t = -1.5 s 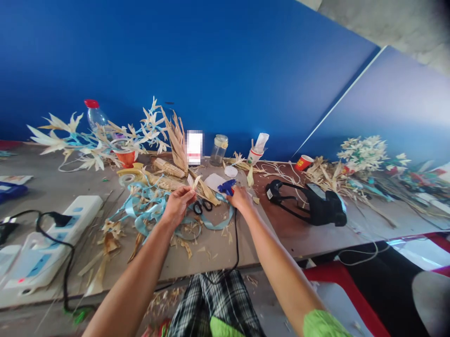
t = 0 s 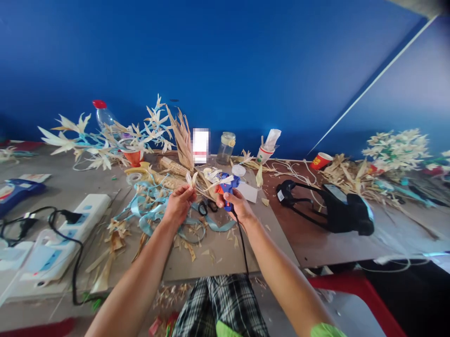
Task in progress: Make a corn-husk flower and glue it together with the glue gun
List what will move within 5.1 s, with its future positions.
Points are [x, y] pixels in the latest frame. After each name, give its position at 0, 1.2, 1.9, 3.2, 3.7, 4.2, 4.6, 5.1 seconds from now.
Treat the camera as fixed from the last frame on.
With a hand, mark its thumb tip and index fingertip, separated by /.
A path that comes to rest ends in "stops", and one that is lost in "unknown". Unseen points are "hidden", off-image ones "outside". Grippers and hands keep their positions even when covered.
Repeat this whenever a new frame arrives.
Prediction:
right hand: [225, 194]/[218, 192] [214, 202]/[209, 202] [215, 202]/[211, 206] [217, 200]/[213, 201] [230, 191]/[235, 188] [230, 195]/[237, 190] [229, 196]/[236, 191] [235, 188]/[243, 183]

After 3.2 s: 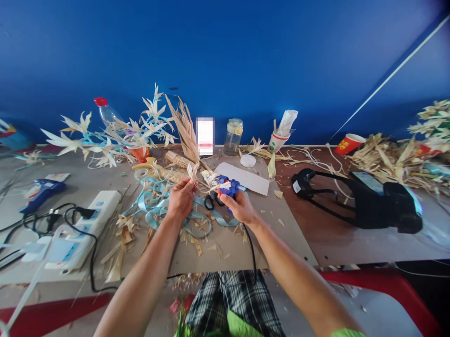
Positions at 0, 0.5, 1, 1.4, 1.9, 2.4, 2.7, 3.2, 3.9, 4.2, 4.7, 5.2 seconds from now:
small corn-husk flower on a stick: [193, 171] [195, 174] [194, 178] [194, 178] [198, 176] [195, 177] [194, 175] [191, 174] [190, 175] [189, 173] [193, 171] [198, 179]
blue glue gun: [229, 186] [239, 176] [240, 178] [239, 180] [240, 179] [240, 182] [239, 182] [243, 177] [245, 186] stops
dried corn husk: [210, 174] [210, 174] [210, 174] [210, 174] [210, 174] [210, 174] [210, 174] [210, 174] [212, 181] [212, 171] [231, 172] [220, 177]
left hand: [196, 180]/[194, 180] [199, 182]/[195, 183] [202, 185]/[198, 187] [203, 185]/[200, 188] [201, 184]/[199, 185] [200, 182]/[197, 186] [197, 181]/[197, 183] [197, 181]/[194, 184] [194, 180]/[195, 182] [194, 180]/[193, 184] [196, 181]/[195, 183] [205, 187]/[202, 188]
right hand: [221, 195]/[217, 195] [237, 184]/[242, 181] [237, 187]/[245, 182] [237, 189]/[245, 183] [243, 180]/[252, 174] [235, 182]/[241, 173] [236, 182]/[238, 175] [233, 182]/[231, 179] [214, 179]/[219, 176] [222, 172]/[222, 174] [236, 166]/[236, 173] [226, 172]/[226, 176]

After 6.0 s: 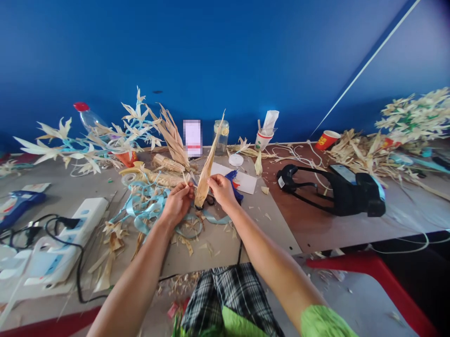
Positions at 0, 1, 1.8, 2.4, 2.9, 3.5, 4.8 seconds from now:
small corn-husk flower on a stick: [188, 181] [186, 187] [169, 185] stops
dried corn husk: [205, 181] [201, 175] [174, 164] stops
left hand: [192, 188]/[191, 186] [199, 191]/[195, 192] [179, 181]/[177, 189] [180, 181]/[177, 189] [178, 181]/[175, 191] [175, 180]/[174, 189] [178, 181]/[177, 189]
right hand: [208, 179]/[209, 183] [207, 177]/[207, 184] [199, 151]/[197, 142] [198, 152]/[195, 149] [198, 201]/[202, 200] [206, 183]/[208, 183] [197, 199]/[201, 195]

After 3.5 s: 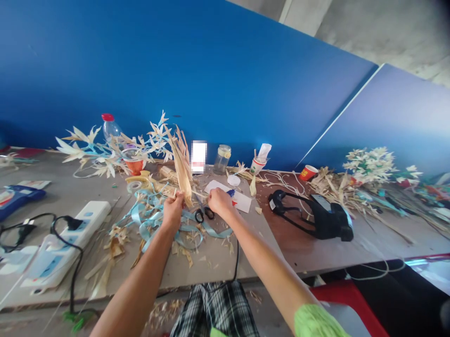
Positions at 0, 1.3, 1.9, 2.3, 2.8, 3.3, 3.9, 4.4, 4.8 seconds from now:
small corn-husk flower on a stick: [175, 195] [178, 195] [185, 196] [193, 199] [199, 202] [191, 197] [192, 198] [168, 193] [174, 194]
dried corn husk: [184, 178] [186, 179] [196, 182] [205, 189] [213, 190] [211, 191] [210, 195] [191, 183] [195, 188]
black-handled scissors: [203, 213] [199, 213] [208, 205] [211, 196] [219, 192] [216, 194] [218, 195] [211, 203] [209, 206]
left hand: [185, 191]/[182, 199] [188, 192]/[185, 200] [195, 195]/[192, 202] [201, 200]/[197, 205] [209, 205]/[206, 207] [201, 198]/[199, 205] [204, 200]/[197, 207] [182, 191]/[176, 196] [188, 194]/[181, 198]
right hand: [210, 197]/[210, 197] [200, 212]/[203, 208] [209, 209]/[208, 204] [205, 197]/[208, 191] [214, 192]/[219, 187] [213, 191]/[218, 188] [217, 190]/[222, 188] [208, 202]/[205, 202] [205, 208]/[203, 205]

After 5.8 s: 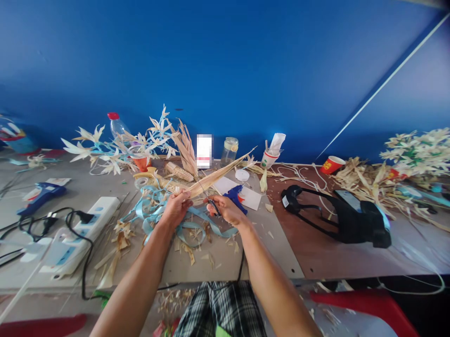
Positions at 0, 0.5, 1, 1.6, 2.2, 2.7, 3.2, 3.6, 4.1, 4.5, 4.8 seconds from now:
dried corn husk: [199, 187] [199, 187] [197, 186] [196, 192] [195, 187] [207, 190] [203, 193] [204, 195] [186, 184] [183, 186] [180, 186]
black-handled scissors: [213, 203] [212, 202] [212, 203] [211, 202] [216, 198] [216, 195] [211, 198] [213, 196] [209, 203] [209, 200] [201, 207]
left hand: [191, 193]/[184, 196] [190, 193]/[184, 196] [189, 193]/[182, 196] [190, 194]/[185, 195] [190, 190]/[186, 195] [206, 200]/[206, 198] [206, 198]/[203, 202] [205, 197]/[202, 201] [192, 189]/[186, 195] [192, 189]/[183, 198] [187, 189]/[181, 196]
right hand: [205, 206]/[204, 203] [205, 208]/[205, 205] [205, 209]/[206, 206] [206, 208]/[206, 206] [209, 200]/[210, 197] [207, 197]/[212, 189] [207, 202]/[209, 190] [206, 200]/[212, 190] [201, 206]/[205, 197] [202, 202]/[206, 194] [193, 213]/[197, 201]

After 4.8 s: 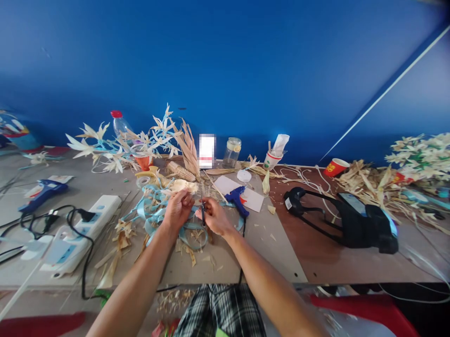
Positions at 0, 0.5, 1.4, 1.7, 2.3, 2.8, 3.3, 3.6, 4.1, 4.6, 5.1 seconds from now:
dried corn husk: [183, 186] [185, 187] [186, 188] [194, 190] [202, 191] [186, 182] stops
black-handled scissors: [203, 208] [200, 209] [202, 208] [216, 199] [213, 196] [202, 211] stops
left hand: [190, 189]/[183, 196] [193, 189]/[187, 198] [193, 190]/[194, 192] [201, 194]/[193, 202] [205, 195]/[197, 202] [191, 187]/[186, 193] [191, 187]/[188, 193] [193, 189]/[189, 194] stops
right hand: [195, 213]/[199, 202] [195, 214]/[197, 204] [195, 210]/[196, 211] [209, 196]/[211, 191] [206, 200]/[211, 192] [197, 216]/[197, 209] [195, 216]/[196, 213] stops

